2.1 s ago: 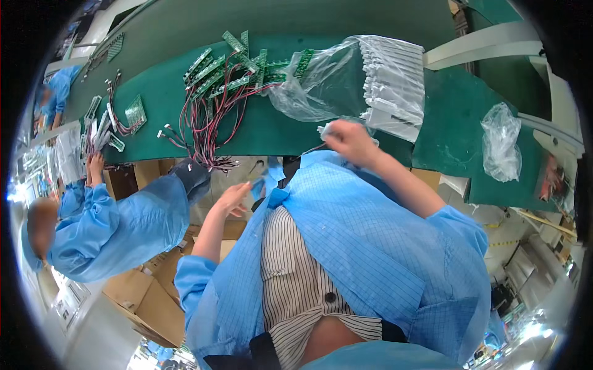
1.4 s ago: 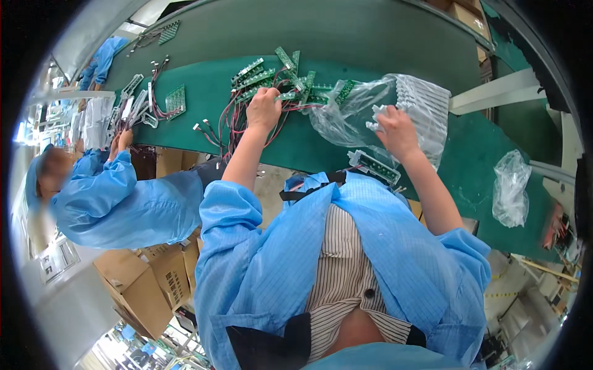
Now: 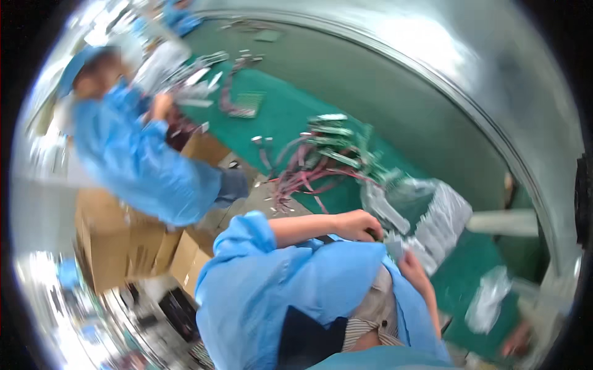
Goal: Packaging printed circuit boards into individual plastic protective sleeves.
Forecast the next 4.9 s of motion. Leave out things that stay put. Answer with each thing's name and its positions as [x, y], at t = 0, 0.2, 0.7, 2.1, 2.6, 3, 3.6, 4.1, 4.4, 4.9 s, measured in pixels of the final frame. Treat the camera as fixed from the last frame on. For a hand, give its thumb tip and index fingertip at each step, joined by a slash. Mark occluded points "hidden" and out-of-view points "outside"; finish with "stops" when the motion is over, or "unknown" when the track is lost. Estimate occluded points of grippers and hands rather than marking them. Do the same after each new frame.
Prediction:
green circuit board with wires: [375, 234] [392, 241] [416, 247] [407, 239] [398, 229] [401, 231] [399, 231] [400, 236] [404, 239] [412, 245]
white plastic sleeve: [396, 249] [412, 231] [446, 250] [442, 244] [430, 234] [432, 234] [419, 231] [415, 232] [418, 238] [418, 238]
green circuit board with wires: [394, 176] [394, 176] [394, 176] [394, 176] [394, 176] [394, 176] [394, 176] [394, 176] [394, 173] [400, 131]
white plastic sleeve: [391, 213] [391, 213] [391, 213] [391, 213] [391, 213] [391, 213] [391, 213] [391, 213] [386, 203] [409, 211]
left hand: [370, 243]/[381, 239] [361, 234]/[375, 230] [379, 230]/[395, 228] [377, 225]/[400, 212] [374, 222]/[379, 212] [376, 228]/[383, 219] [365, 218]/[365, 213] [358, 184]/[353, 181] [385, 183]/[381, 174] [393, 143]/[386, 138]
right hand: [396, 263]/[395, 251] [390, 245]/[387, 231] [400, 221]/[387, 218] [387, 234]/[383, 220] [382, 236]/[381, 224] [381, 233]/[386, 231] [386, 235]/[389, 234] [385, 232]/[392, 226] [391, 219]/[394, 215] [402, 225]/[415, 201]

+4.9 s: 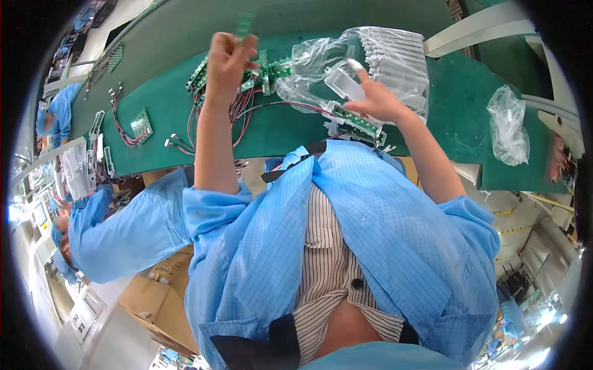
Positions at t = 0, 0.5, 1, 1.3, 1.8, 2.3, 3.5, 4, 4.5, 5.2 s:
green circuit board with wires: [244, 27] [346, 106] [353, 115] [351, 116] [352, 123] [327, 107] [365, 117] [402, 84] [350, 128] [322, 127]
white plastic sleeve: [345, 85] [349, 95] [346, 103] [351, 110] [352, 126] [325, 107] [356, 116] [392, 83] [341, 126] [318, 130]
left hand: [251, 42]/[243, 44] [319, 107]/[322, 97] [321, 112]/[330, 105] [317, 110]/[329, 105] [317, 116]/[333, 110] [304, 103]/[298, 76] [214, 116]/[209, 131] [228, 88]/[225, 103] [198, 143]/[191, 141] [196, 85]/[199, 83]
right hand: [351, 104]/[347, 70] [347, 79]/[332, 88] [340, 89]/[327, 94] [337, 93]/[323, 97] [333, 100]/[321, 104] [335, 121]/[321, 108] [365, 124]/[371, 122] [404, 80]/[412, 83] [352, 136]/[354, 125] [390, 87]/[392, 80]

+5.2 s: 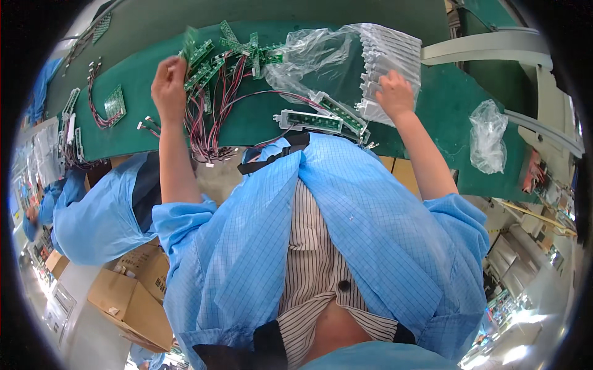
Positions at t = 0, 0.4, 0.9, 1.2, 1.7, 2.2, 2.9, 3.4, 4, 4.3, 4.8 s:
green circuit board with wires: [190, 43] [327, 51] [330, 106] [340, 109] [343, 112] [320, 96] [322, 100] [337, 120] stops
white plastic sleeve: [382, 93] [340, 66] [329, 100] [335, 104] [338, 108] [311, 93] [312, 94] [320, 120] stops
green circuit board with wires: hidden hidden hidden hidden hidden hidden hidden hidden [206, 68] [186, 41] [277, 23]
white plastic sleeve: hidden hidden hidden hidden hidden [390, 115] [390, 115] [390, 115] [375, 108] [371, 98] [336, 68]
left hand: [188, 59]/[190, 58] [307, 64]/[310, 52] [298, 103]/[310, 88] [307, 106]/[318, 97] [313, 108]/[322, 92] [296, 96]/[292, 79] [304, 101]/[299, 90] [172, 89]/[166, 104] [211, 80]/[203, 77] [187, 59]/[184, 56] [269, 44]/[266, 33]
right hand: [380, 90]/[384, 83] [333, 76]/[336, 67] [331, 93]/[313, 87] [325, 89]/[311, 87] [327, 98]/[316, 94] [320, 110]/[315, 95] [314, 105]/[323, 106] [324, 128]/[326, 120] [376, 108]/[376, 97] [370, 110]/[373, 97] [315, 67]/[313, 63]

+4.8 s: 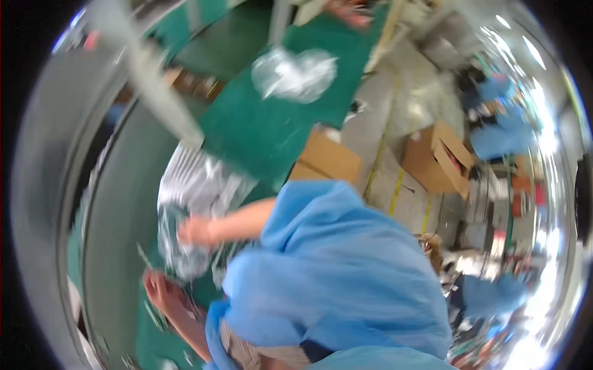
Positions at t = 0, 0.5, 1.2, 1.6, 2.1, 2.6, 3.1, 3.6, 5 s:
green circuit board with wires: [145, 259] [171, 261] [179, 255] [199, 250] [200, 253] [204, 258] [189, 268] [193, 270] [215, 263]
white plastic sleeve: [185, 235] [204, 251] [213, 234] [192, 244] [196, 250] [203, 256] [185, 266] [187, 270] [212, 268]
left hand: [159, 272]/[151, 267] [173, 267]/[167, 257] [178, 271]/[170, 263] [201, 255]/[194, 245] [201, 257]/[196, 246] [208, 257]/[200, 244] [196, 263]/[186, 253] [203, 262]/[191, 253] [184, 331]/[181, 334]
right hand: [190, 234]/[187, 234] [205, 261]/[195, 243] [212, 236]/[205, 238] [202, 228]/[200, 236] [201, 235]/[201, 242] [207, 243]/[211, 248] [215, 255]/[208, 253] [214, 257]/[213, 254] [234, 249]/[226, 241]

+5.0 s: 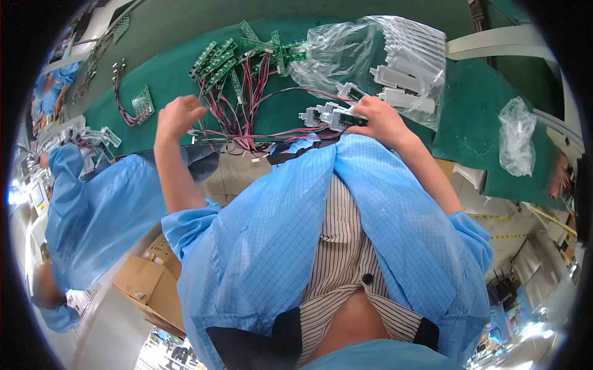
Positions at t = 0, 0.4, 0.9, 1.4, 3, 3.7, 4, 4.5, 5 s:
green circuit board with wires: [352, 119] [364, 121] [364, 121] [364, 121] [364, 121] hidden hidden hidden hidden
white plastic sleeve: [341, 117] [359, 123] [359, 123] [359, 123] [359, 123] hidden hidden hidden hidden
green circuit board with wires: [251, 33] [255, 35] [228, 16] [340, 55] [366, 103] [374, 113] [371, 116] [352, 105] [344, 96]
white plastic sleeve: [407, 100] [400, 98] [396, 98] [379, 41] [364, 95] [373, 107] [372, 113] [345, 93] [336, 87]
left hand: [204, 109]/[197, 107] [277, 42]/[255, 48] [214, 33]/[219, 28] [314, 60]/[319, 40] [338, 98]/[350, 85] [350, 97]/[367, 86] [348, 102]/[369, 85] [338, 94]/[332, 75] [333, 98]/[333, 82]
right hand: [354, 124]/[357, 111] [405, 102]/[405, 89] [407, 101]/[406, 92] [388, 57]/[385, 49] [349, 67]/[333, 74] [364, 78]/[344, 83] [359, 100]/[345, 88] [348, 97]/[350, 101] [345, 100]/[351, 99]

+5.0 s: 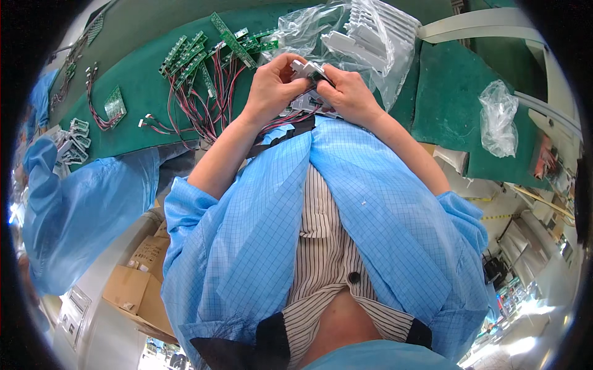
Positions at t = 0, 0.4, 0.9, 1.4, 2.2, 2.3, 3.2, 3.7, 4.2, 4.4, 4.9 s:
green circuit board with wires: [321, 80] [315, 76] [386, 66] [347, 111] stops
white plastic sleeve: [311, 71] [309, 71] [378, 56] [339, 109] stops
green circuit board with wires: [233, 40] [233, 40] [233, 40] [222, 43] [300, 44] [299, 38] [310, 60] [332, 81] [329, 88] [322, 75] [317, 76]
white plastic sleeve: [352, 49] [352, 49] [352, 49] [335, 41] [344, 33] [356, 20] [344, 83] [341, 71] [338, 81] [323, 65] [312, 64]
left hand: [309, 82]/[309, 66] [305, 75]/[302, 64] [148, 103]/[149, 119] [236, 64]/[219, 66] [282, 55]/[283, 39] [278, 52]/[279, 37] [294, 69]/[300, 51] [311, 79]/[321, 66] [318, 87]/[330, 62] [300, 68]/[301, 40] [304, 76]/[300, 61]
right hand: [321, 83]/[327, 83] [317, 77]/[325, 77] [381, 61]/[375, 57] [334, 68]/[342, 57] [350, 46]/[362, 41] [359, 39]/[370, 32] [346, 77]/[325, 75] [334, 62]/[317, 67] [326, 81]/[314, 75] [327, 87]/[315, 75] [320, 80]/[326, 82]

